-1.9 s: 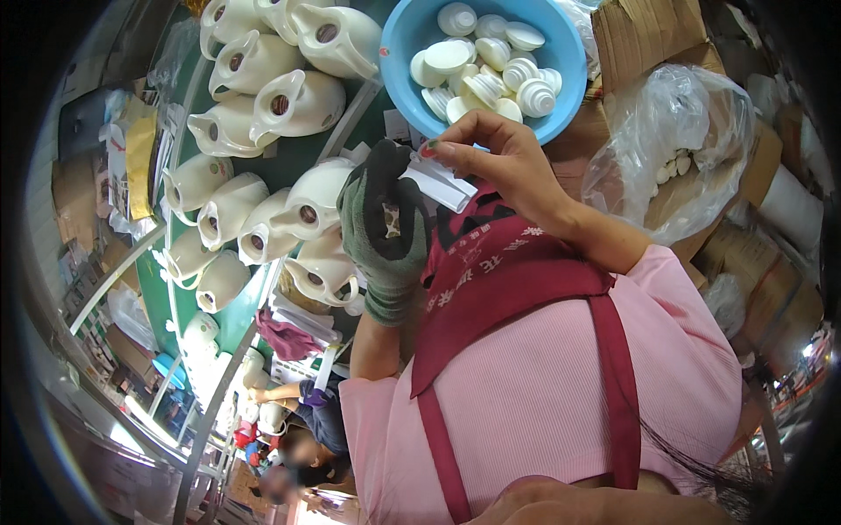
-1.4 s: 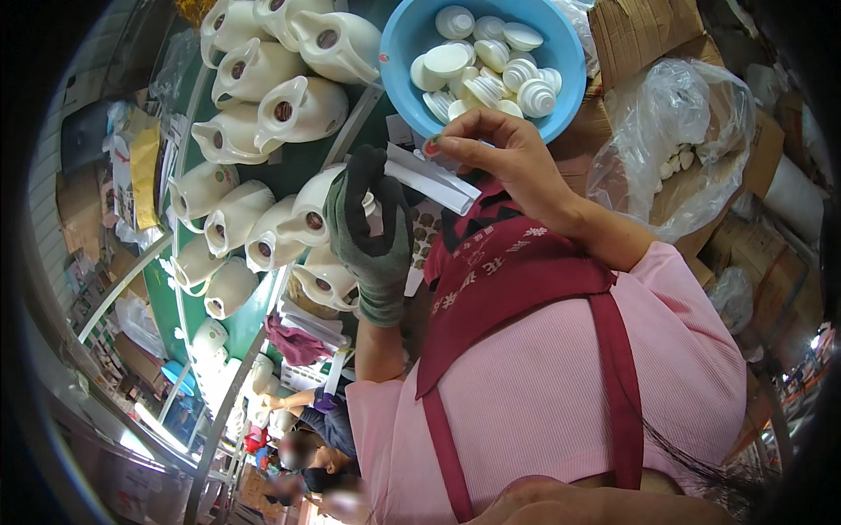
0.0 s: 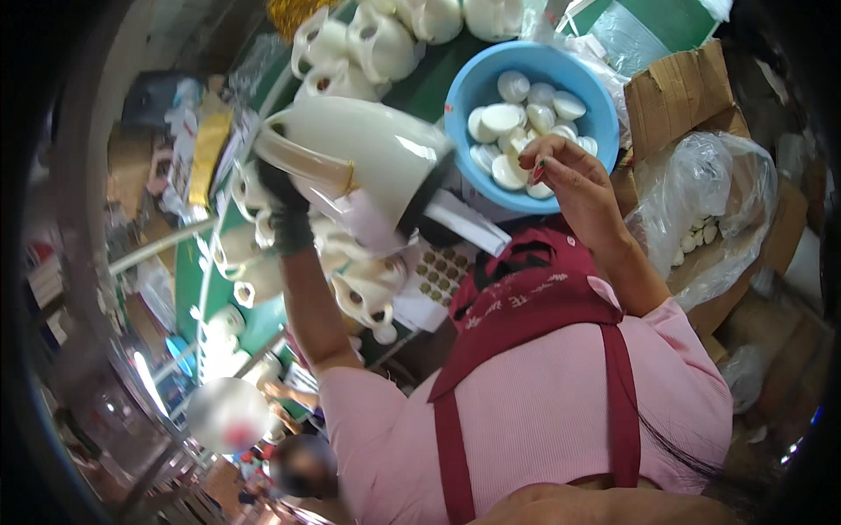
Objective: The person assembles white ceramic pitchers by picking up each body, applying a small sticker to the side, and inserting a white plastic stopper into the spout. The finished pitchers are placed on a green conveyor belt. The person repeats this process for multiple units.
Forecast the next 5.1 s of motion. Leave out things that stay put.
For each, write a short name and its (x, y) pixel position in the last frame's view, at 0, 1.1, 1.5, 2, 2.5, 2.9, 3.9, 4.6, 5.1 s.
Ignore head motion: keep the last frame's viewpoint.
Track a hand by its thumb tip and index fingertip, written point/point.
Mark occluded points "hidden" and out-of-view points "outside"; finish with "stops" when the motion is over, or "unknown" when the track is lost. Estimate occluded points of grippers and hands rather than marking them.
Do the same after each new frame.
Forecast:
white pitcher with tag: (361, 164) (476, 269) (474, 270) (474, 263) (414, 52) (444, 25) (412, 66) (433, 69) (433, 69)
white pitcher with tag: (328, 93) (328, 93) (328, 93) (328, 93) (328, 93) (328, 93) (350, 58) (333, 81) (333, 81)
white sheet of red stickers: (468, 223) (468, 223) (468, 223) (468, 223) (468, 223) (468, 223) (468, 223) (437, 187) (461, 208)
round red and green sticker: (537, 171) (484, 301) (486, 300) (495, 291) hidden hidden hidden hidden hidden
left hand: (288, 141)/(276, 123) (428, 214)/(434, 194) (435, 215)/(441, 199) (437, 202)/(443, 191) (409, 47)/(419, 7) (425, 31)/outside (354, 78)/(331, 57) (394, 163)/(374, 142) (435, 233)/(428, 221)
right hand: (552, 161)/(535, 163) (488, 296)/(488, 289) (497, 304)/(484, 268) (501, 310)/(490, 212) (544, 169)/(545, 149) (471, 86)/(485, 59) (439, 61)/(438, 48) (447, 195)/(442, 177) (475, 239)/(468, 229)

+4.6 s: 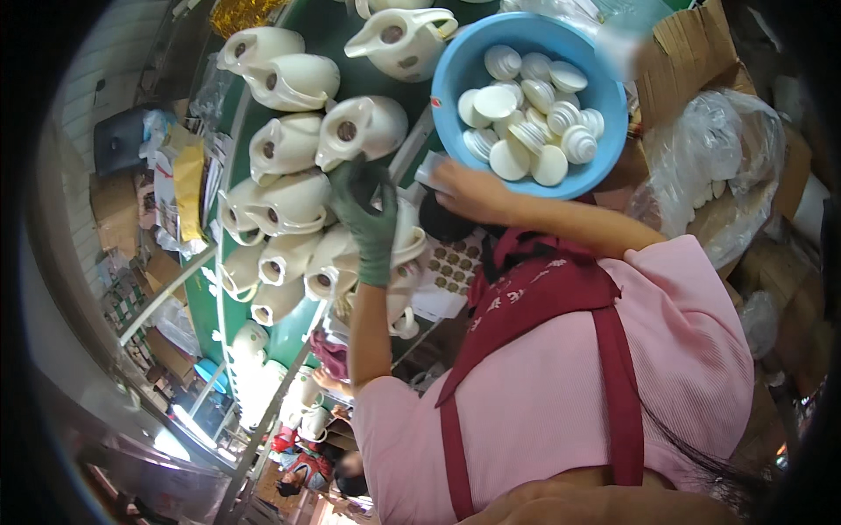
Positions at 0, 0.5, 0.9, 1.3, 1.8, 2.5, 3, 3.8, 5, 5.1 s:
white sheet of red stickers: (434, 172) (461, 203) (469, 220) (427, 223) (382, 238) (457, 225) (464, 223) (486, 299) (487, 307) (487, 307)
left hand: (386, 171)/(359, 153) (442, 238)/(432, 223) (450, 283)/(423, 240) (428, 300)/(399, 264) (421, 314)/(378, 292) (460, 270)/(436, 263) (432, 292)/(391, 279) (445, 328)/(439, 309) (457, 329)/(445, 310) (457, 329)/(445, 311)
right hand: (448, 193)/(440, 174) (484, 239)/(476, 228) (497, 271)/(492, 245) (469, 289)/(469, 219) (444, 286)/(434, 268) (458, 223)/(479, 204) (462, 244)/(447, 224) (492, 300)/(488, 288) (485, 315)/(484, 300) (485, 315)/(484, 301)

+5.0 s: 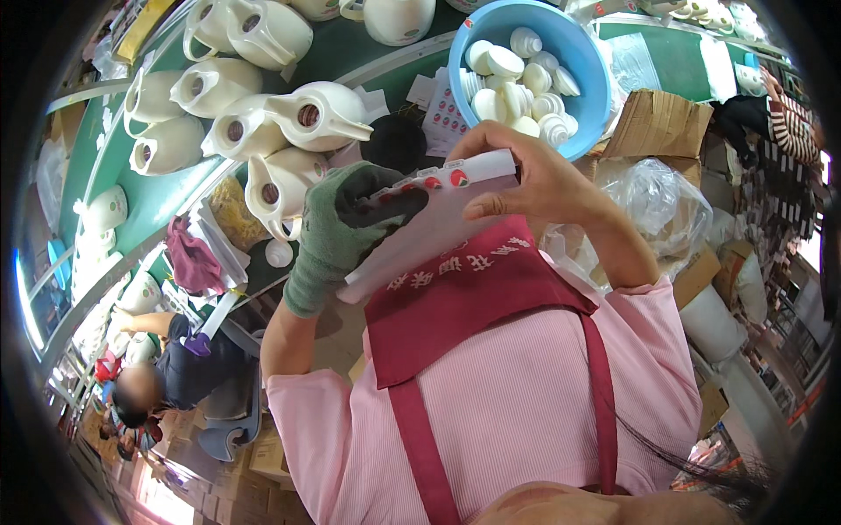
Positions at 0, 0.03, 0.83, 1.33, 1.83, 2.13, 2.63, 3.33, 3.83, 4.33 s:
white pitcher with tag: (396, 18) (396, 18) (396, 18) (396, 18) (396, 18) (396, 18) outside (367, 48) (355, 35) (367, 39)
white sheet of red stickers: (431, 217) (431, 217) (410, 232) (407, 224) (402, 192) (370, 180) stops
round red and green sticker: hidden hidden (417, 191) (433, 179) (450, 168) (468, 146) (510, 101) (589, 22) (423, 8) outside
round red and green sticker: hidden hidden hidden hidden (451, 144) (510, 103) (544, 61) outside hidden hidden
round red and green sticker: hidden hidden hidden hidden (460, 138) (510, 94) (548, 50) outside hidden hidden
left hand: (411, 206)/(401, 181) (412, 206)/(402, 181) (404, 209)/(401, 187) (393, 204)/(412, 174) (383, 178)/(385, 168) (410, 38)/outside outside (284, 119)/(311, 81) (393, 124)/(292, 78) (401, 119)/(290, 85)
right hand: (465, 191)/(468, 174) (463, 191)/(467, 175) (438, 190)/(416, 170) (442, 186)/(425, 179) (464, 181)/(451, 163) (524, 122)/(515, 99) (549, 95)/(556, 71) (571, 37)/(585, 14) (446, 10)/outside outside

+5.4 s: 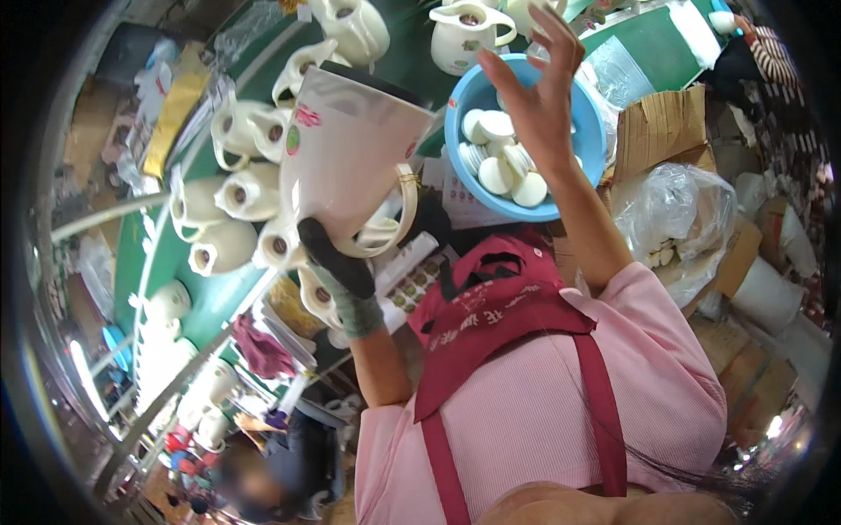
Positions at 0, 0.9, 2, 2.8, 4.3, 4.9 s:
white pitcher with tag: (348, 157) (423, 62) stops
white pitcher with tag: (355, 31) (356, 34) (386, 123) (390, 129) outside outside
round red and green sticker: hidden hidden (463, 105) (439, 111) hidden hidden
left hand: (343, 217)/(300, 201) (362, 33)/(332, 11) (415, 209)/(343, 185) (394, 209)/(351, 188) (385, 1)/outside (337, 13)/outside
right hand: (477, 63)/(525, 17) (529, 109)/(538, 90) (493, 105)/(487, 89) (455, 113)/(448, 84) (539, 97)/(550, 72) (550, 102)/(556, 80)

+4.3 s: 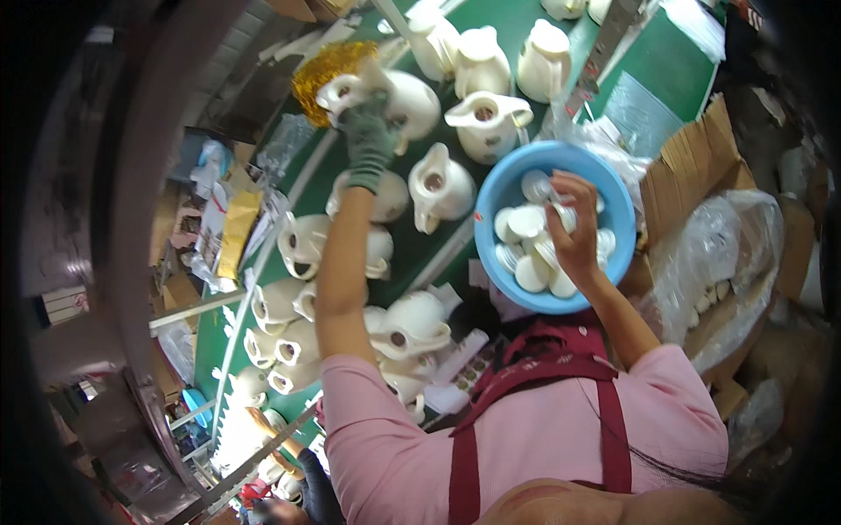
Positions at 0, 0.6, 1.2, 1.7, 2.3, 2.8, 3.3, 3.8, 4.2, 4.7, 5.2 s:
white pitcher with tag: (442, 188) (442, 188) (442, 188) (442, 188) (442, 188) (442, 188) (442, 188) (442, 188) (442, 188) (442, 188) (456, 173)
white pitcher with tag: (342, 98) (361, 106) (311, 202) (390, 324) (416, 371) (420, 363) (420, 360) (432, 345) (301, 245) (353, 122) (368, 123)
round red and green sticker: hidden hidden hidden (465, 399) (426, 441) (423, 431) (423, 416) (467, 298) hidden hidden hidden
left hand: (398, 120)/(385, 94) (365, 122)/(359, 98) (344, 242)/(306, 226) (436, 342)/(367, 329) (455, 368)/(403, 353) (460, 369)/(388, 346) (456, 366)/(391, 351) (459, 366)/(401, 350) (281, 306)/(264, 290) (360, 128)/(345, 101) (457, 204)/(440, 173)
right hand: (550, 208)/(554, 183) (568, 198)/(569, 176) (532, 226)/(536, 200) (502, 381)/(478, 399) (447, 416)/(352, 438) (439, 397)/(355, 434) (437, 385)/(356, 415) (432, 347)/(390, 307) (515, 247)/(519, 210) (525, 251)/(528, 215) (514, 204)/(525, 195)

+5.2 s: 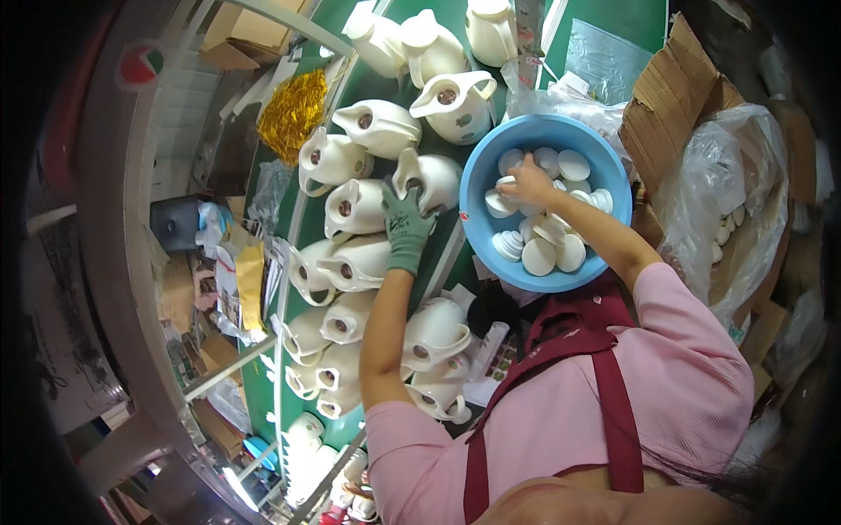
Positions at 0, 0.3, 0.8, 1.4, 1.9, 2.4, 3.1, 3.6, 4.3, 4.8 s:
white pitcher with tag: (428, 181) (410, 246) (420, 242) (420, 242) (420, 242) (420, 242) (420, 242) (416, 222) (425, 209) (415, 207)
white plastic stopper: (511, 188) (515, 187) (386, 183) (358, 111) stops
white plastic stopper: (514, 164) (517, 161) (475, 142) (435, 81) stops
white plastic stopper: hidden hidden hidden hidden (521, 186) (540, 177) (300, 162) (311, 146) stops
white plastic stopper: hidden hidden hidden hidden hidden (507, 220) (507, 220) (507, 220) (507, 218) (483, 224)
left hand: (441, 209)/(415, 184) (422, 272)/(389, 252) (401, 187)/(377, 176) (434, 159)/(401, 127) (470, 121)/(430, 89) (404, 134)/(411, 115) (317, 161)/(280, 153) (407, 233)/(382, 198) (419, 203)/(376, 181) (365, 214)/(348, 190)
right hand: (499, 190)/(508, 177) (508, 183)/(512, 174) (483, 123)/(469, 123) (513, 152)/(510, 138) (518, 210)/(515, 182) (533, 195)/(539, 175) (495, 201)/(491, 192) (478, 278)/(472, 273) (516, 225)/(511, 208) (492, 212)/(480, 203)

